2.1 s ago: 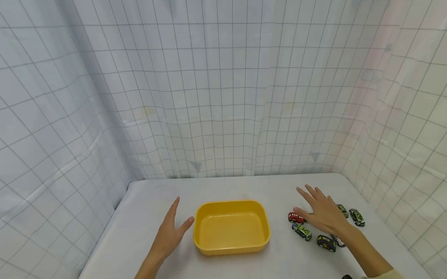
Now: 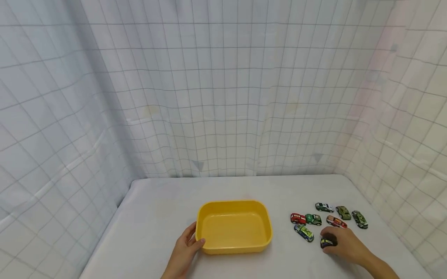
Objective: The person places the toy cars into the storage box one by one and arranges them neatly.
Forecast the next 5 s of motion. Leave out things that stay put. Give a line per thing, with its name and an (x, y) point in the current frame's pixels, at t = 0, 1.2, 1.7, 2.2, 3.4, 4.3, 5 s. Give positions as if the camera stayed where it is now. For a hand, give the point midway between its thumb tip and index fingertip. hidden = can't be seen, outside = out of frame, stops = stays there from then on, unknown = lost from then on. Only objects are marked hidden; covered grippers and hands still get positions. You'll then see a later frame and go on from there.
black toy car with yellow markings: (328, 242) (311, 220) (295, 212) (270, 205) (230, 213) (215, 220) (215, 220)
right hand: (313, 243) (294, 222) (281, 214) (255, 209) (218, 216) (203, 222) (202, 221)

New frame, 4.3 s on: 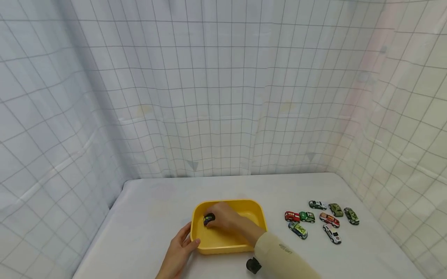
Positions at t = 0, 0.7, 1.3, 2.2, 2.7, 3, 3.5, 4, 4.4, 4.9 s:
right hand: (197, 222) (197, 220) (204, 214) (226, 208) (239, 205) (245, 205) (262, 205) (281, 208) (292, 211) (309, 218)

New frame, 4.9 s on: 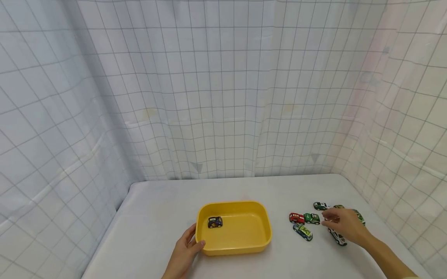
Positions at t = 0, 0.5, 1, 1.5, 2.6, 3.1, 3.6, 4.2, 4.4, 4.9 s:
white toy car: (338, 236) (338, 236) (336, 233) (336, 232) (308, 205) (296, 203) (281, 203) (260, 206) (254, 207) (238, 213)
right hand: (314, 220) (329, 231) (328, 233) (329, 231) (301, 206) (288, 203) (273, 203) (252, 207) (246, 208) (230, 213)

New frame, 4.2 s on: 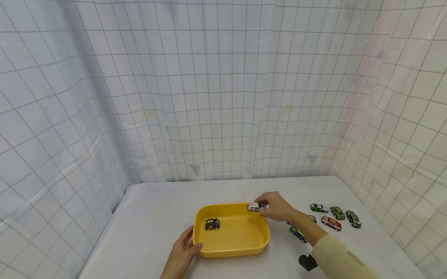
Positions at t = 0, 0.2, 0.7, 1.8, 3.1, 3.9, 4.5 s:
white toy car: (257, 207) (251, 209) (235, 214) (229, 223) stops
right hand: (249, 208) (244, 209) (228, 215) (222, 224) (231, 215) (245, 209) (261, 208)

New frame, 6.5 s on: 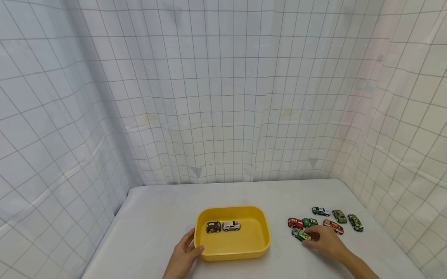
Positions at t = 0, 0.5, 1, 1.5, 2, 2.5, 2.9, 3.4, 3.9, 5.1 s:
lime green and blue toy car: (302, 236) (301, 235) (298, 225) (287, 216) (275, 211) (263, 210) (254, 211) (247, 216) (249, 219) (251, 225)
right hand: (295, 238) (295, 236) (292, 228) (282, 218) (269, 212) (257, 212) (249, 213) (243, 216) (243, 219) (248, 215)

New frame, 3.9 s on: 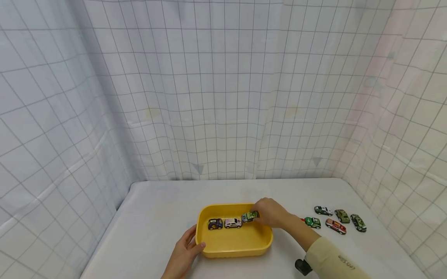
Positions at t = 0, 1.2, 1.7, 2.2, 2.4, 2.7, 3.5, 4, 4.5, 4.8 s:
small red toy car: (297, 225) (297, 225) (297, 225) (297, 225) (297, 225) (297, 225) (297, 222) (298, 221) (297, 217) (293, 214)
right hand: (244, 217) (249, 213) (257, 211) (269, 211) (274, 211) (281, 213) (287, 221) (287, 222) (287, 218) (284, 215)

